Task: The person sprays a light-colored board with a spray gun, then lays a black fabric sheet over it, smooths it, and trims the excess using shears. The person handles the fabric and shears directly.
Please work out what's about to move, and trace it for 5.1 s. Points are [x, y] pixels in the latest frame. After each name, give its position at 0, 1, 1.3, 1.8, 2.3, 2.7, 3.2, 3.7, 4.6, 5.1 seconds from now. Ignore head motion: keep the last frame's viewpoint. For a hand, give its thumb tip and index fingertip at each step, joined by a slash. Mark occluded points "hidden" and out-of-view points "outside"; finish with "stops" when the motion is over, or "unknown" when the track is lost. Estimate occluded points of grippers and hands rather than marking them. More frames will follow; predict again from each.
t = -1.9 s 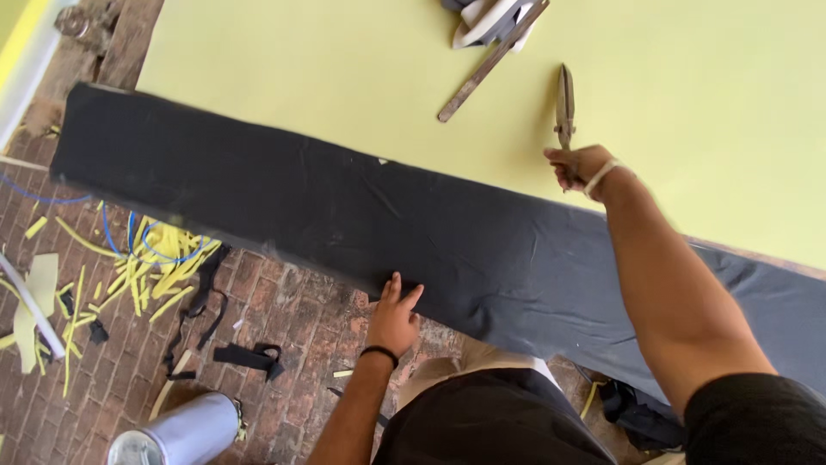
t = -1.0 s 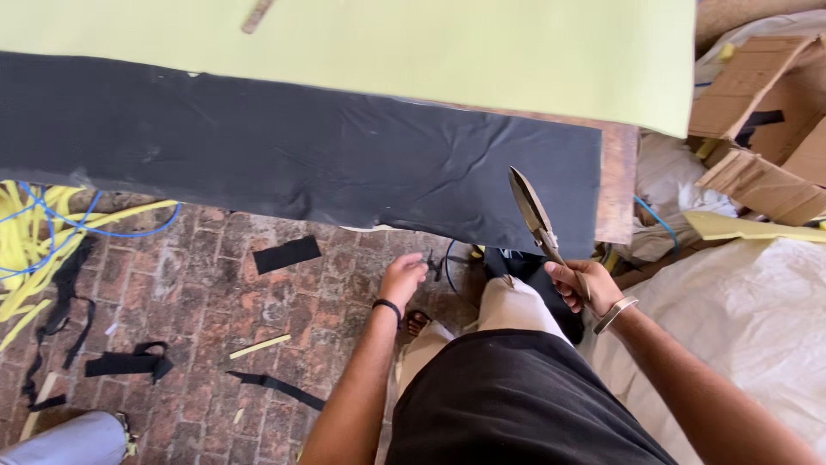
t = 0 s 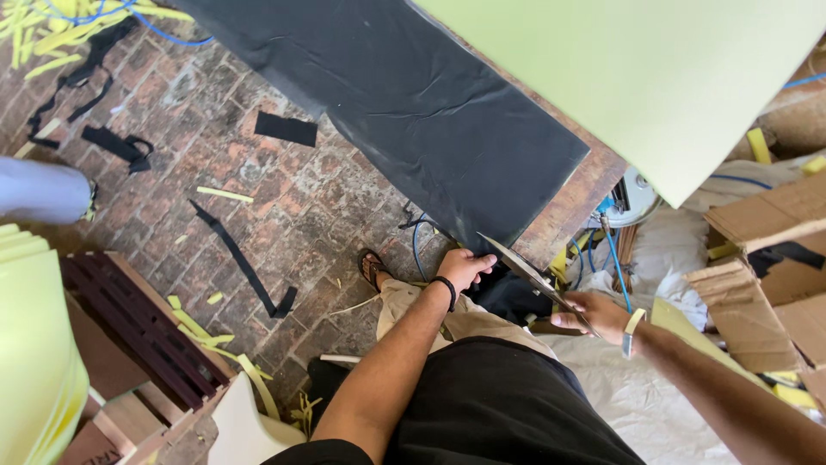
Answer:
large metal shears: [538, 280] [371, 115] [320, 55] [297, 46] [299, 64] [264, 52] outside outside outside outside
long narrow black fabric strip: hidden [399, 180] [371, 160] [290, 76] [290, 78] [274, 86] [235, 54] [163, 70] [106, 11] outside
left hand: [494, 258]/[490, 265] [450, 260]/[427, 262] [410, 247]/[390, 253] [277, 84]/[284, 97] [297, 80]/[301, 90] [283, 94]/[281, 107] [264, 107]/[256, 117] [161, 150]/[160, 156] outside outside
right hand: [552, 318]/[563, 319] [380, 140]/[401, 153] [336, 89]/[360, 100] [332, 87]/[350, 96] [337, 106]/[352, 115] [300, 95]/[317, 111] [221, 23]/[248, 41] outside outside outside

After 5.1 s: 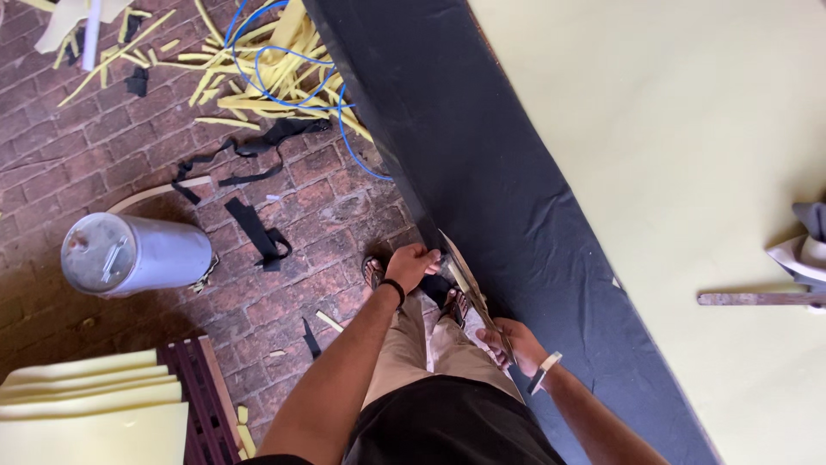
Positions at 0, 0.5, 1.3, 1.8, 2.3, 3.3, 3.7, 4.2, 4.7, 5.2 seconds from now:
large metal shears: [476, 296] [453, 244] [293, 31] outside outside outside outside stops
long panel with black fabric and light gray sides: [542, 291] [542, 291] [542, 291] [542, 291] [542, 291] [542, 291] outside outside outside [410, 47]
long narrow black fabric strip: [435, 261] [437, 241] [330, 175] [274, 157] [244, 152] hidden hidden hidden hidden hidden
left hand: [436, 252]/[433, 262] [434, 260]/[426, 269] [259, 268]/[257, 269] [158, 197]/[160, 199] [155, 86]/[159, 93] outside outside outside outside outside
right hand: [479, 331]/[484, 342] [454, 269]/[467, 285] [301, 60]/[320, 80] outside outside outside outside outside outside [307, 7]/[328, 13]

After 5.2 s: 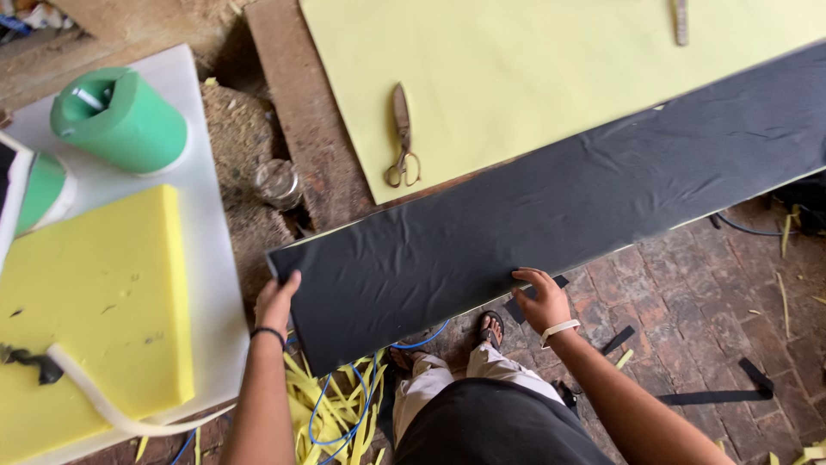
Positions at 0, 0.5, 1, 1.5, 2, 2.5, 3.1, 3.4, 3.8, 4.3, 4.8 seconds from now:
long panel with black fabric and light gray sides: [619, 181] [659, 198] [684, 236] outside outside outside outside outside outside outside outside
left hand: [296, 275]/[295, 275] [307, 316]/[301, 308] [624, 209]/[591, 216] outside outside outside outside outside outside outside outside
right hand: [513, 291]/[515, 272] [557, 306]/[557, 275] [535, 317]/[543, 284] outside outside outside outside outside outside outside outside

